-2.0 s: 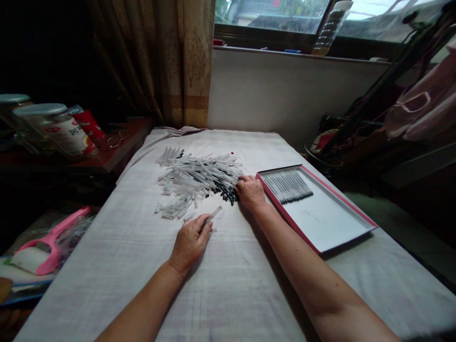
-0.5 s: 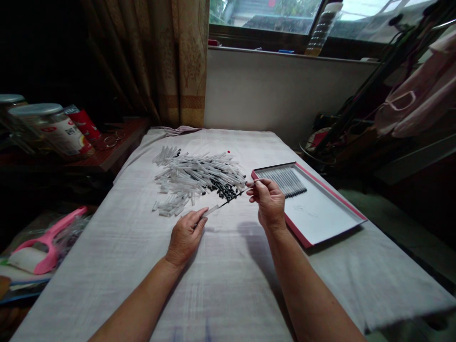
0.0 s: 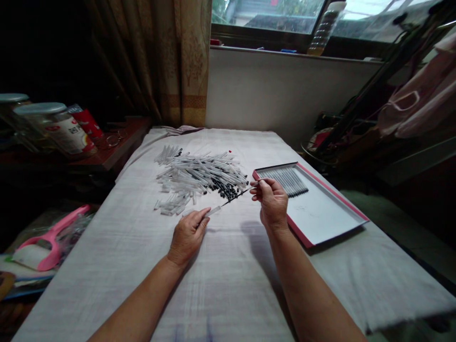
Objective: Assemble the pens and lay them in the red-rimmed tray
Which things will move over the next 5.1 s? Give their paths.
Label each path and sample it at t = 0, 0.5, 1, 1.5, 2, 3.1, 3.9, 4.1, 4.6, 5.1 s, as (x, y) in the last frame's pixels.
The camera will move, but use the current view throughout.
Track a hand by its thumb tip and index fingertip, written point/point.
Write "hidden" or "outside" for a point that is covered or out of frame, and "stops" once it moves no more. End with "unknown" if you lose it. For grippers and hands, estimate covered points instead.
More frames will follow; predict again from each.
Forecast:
translucent pen barrel: (208, 214) (205, 212) (206, 212) (210, 216) (211, 216) (214, 216) (217, 222) stops
small black end plug: hidden hidden (244, 192) (230, 210) (236, 204) (226, 211) (229, 218) stops
left hand: (207, 219)/(211, 210) (206, 218)/(208, 211) (204, 217)/(209, 209) (207, 220)/(212, 211) (209, 221)/(213, 212) (211, 224)/(216, 212) (213, 227)/(218, 218) stops
right hand: (261, 180)/(259, 182) (224, 204)/(218, 201) (243, 193)/(242, 191) (231, 210)/(231, 209) (236, 204)/(233, 202) (227, 211)/(224, 211) (229, 213)/(235, 228) (230, 217)/(226, 215) stops

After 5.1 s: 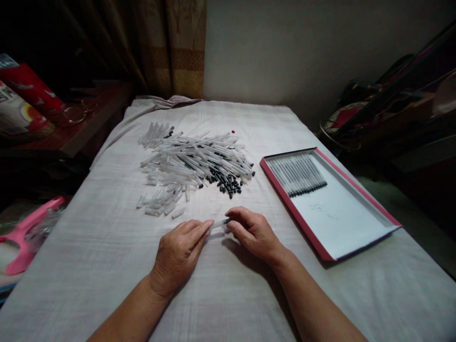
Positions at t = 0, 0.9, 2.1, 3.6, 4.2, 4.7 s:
translucent pen barrel: (213, 225) (213, 226) (190, 205) (167, 201) (206, 224) (207, 225)
small black end plug: (228, 220) (227, 222) (198, 189) hidden hidden hidden
clear pen cap: hidden hidden hidden (194, 200) (231, 214) (234, 210)
left hand: (207, 234)/(214, 222) (207, 235)/(214, 223) (190, 213)/(194, 215) (168, 207)/(176, 210) (203, 234)/(206, 227) (206, 234)/(212, 224)
right hand: (229, 224)/(226, 221) (228, 225)/(225, 227) (228, 192)/(226, 190) (194, 201)/(194, 201) (228, 221)/(229, 215) (233, 213)/(234, 204)

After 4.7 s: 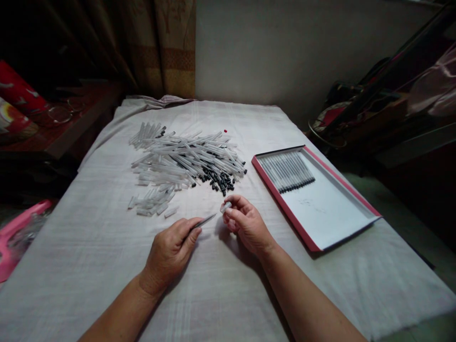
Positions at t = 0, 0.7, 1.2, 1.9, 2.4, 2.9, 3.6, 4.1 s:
translucent pen barrel: (199, 223) (204, 228) (202, 228) (264, 209) (324, 171) (330, 175) (320, 168) (319, 171)
small black end plug: hidden hidden hidden (222, 206) (291, 192) (328, 185) (318, 178) hidden
clear pen cap: (226, 207) (218, 224) (214, 225) (277, 179) (306, 159) (312, 162) (306, 157) hidden
left hand: (198, 232)/(205, 221) (202, 236)/(208, 226) (202, 235)/(206, 227) (197, 224)/(200, 213) (197, 221)/(200, 213) (197, 221)/(200, 215) (197, 221)/(200, 215) (191, 218)/(197, 212)
right hand: (225, 210)/(226, 202) (221, 226)/(216, 223) (215, 225)/(214, 226) (263, 182)/(258, 182) (318, 173)/(318, 174) (325, 185)/(322, 186) (318, 178)/(315, 174) (309, 165)/(308, 161)

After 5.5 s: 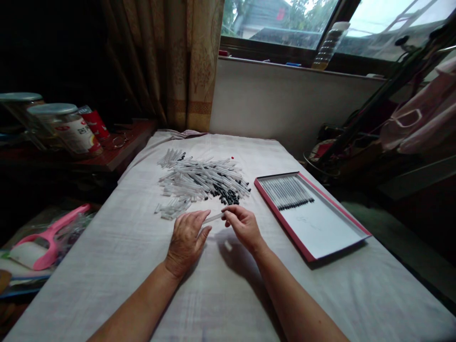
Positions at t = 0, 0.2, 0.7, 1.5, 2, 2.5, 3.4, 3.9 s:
thin black ink refill: hidden hidden hidden (235, 205) (222, 213) hidden hidden hidden
small black end plug: hidden hidden hidden hidden hidden (229, 209) (227, 222) (227, 223)
left hand: (209, 227)/(211, 214) (205, 225)/(208, 218) (203, 224)/(207, 214) (202, 221)/(207, 215) (205, 224)/(210, 217) (203, 224)/(208, 217) (208, 229)/(213, 221) (208, 230)/(214, 222)
right hand: (224, 213)/(221, 214) (227, 201)/(223, 205) (239, 192)/(238, 194) (260, 194)/(257, 196) (226, 218)/(219, 211) (230, 214)/(227, 211) (226, 224)/(226, 220) (227, 227)/(224, 223)

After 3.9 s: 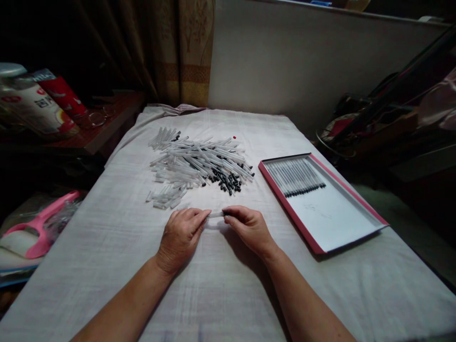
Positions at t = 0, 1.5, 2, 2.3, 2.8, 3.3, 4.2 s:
translucent pen barrel: (209, 215) (210, 217) (209, 216) (210, 217) (214, 199) (193, 210) (167, 200)
small black end plug: (225, 214) (227, 214) (225, 215) (225, 215) (235, 205) hidden hidden
left hand: (204, 221)/(211, 212) (204, 222)/(211, 213) (204, 222)/(211, 214) (205, 222)/(211, 214) (204, 218)/(205, 213) (181, 201)/(185, 201) (172, 199)/(180, 193)
right hand: (225, 218)/(221, 213) (227, 219)/(225, 215) (227, 218)/(225, 220) (228, 218)/(226, 221) (237, 204)/(234, 214) (216, 215)/(216, 229) (194, 203)/(192, 198)

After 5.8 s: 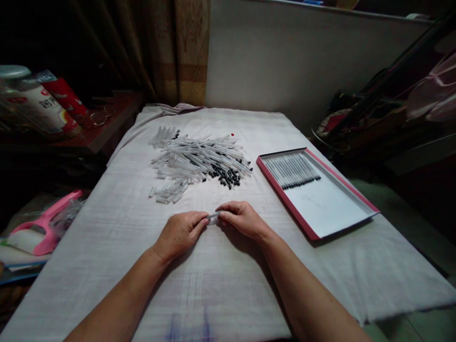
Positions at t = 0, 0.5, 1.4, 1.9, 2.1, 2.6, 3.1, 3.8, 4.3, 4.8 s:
translucent pen barrel: (208, 218) (220, 202) (322, 174) (324, 173) (318, 169) (315, 165) stops
translucent pen barrel: hidden hidden hidden hidden hidden hidden hidden (238, 165) (206, 208) (198, 201)
clear pen cap: (216, 216) (236, 191) (314, 162) (312, 162) (309, 158) (308, 156) hidden hidden hidden hidden
left hand: (207, 223)/(212, 221) (208, 214)/(211, 217) (210, 215)/(213, 213) (208, 215)/(212, 214) (209, 215)/(212, 214) (209, 215)/(212, 214) (207, 209)/(208, 208) (208, 212)/(211, 211) (205, 213)/(208, 203) (197, 207)/(200, 201)
right hand: (218, 216)/(216, 216) (226, 194)/(226, 196) (325, 177)/(327, 178) (328, 184)/(329, 185) (324, 178)/(322, 177) (323, 175)/(320, 172) (252, 163)/(250, 164) (245, 173)/(244, 173) (218, 207)/(214, 205) (221, 187)/(217, 187)

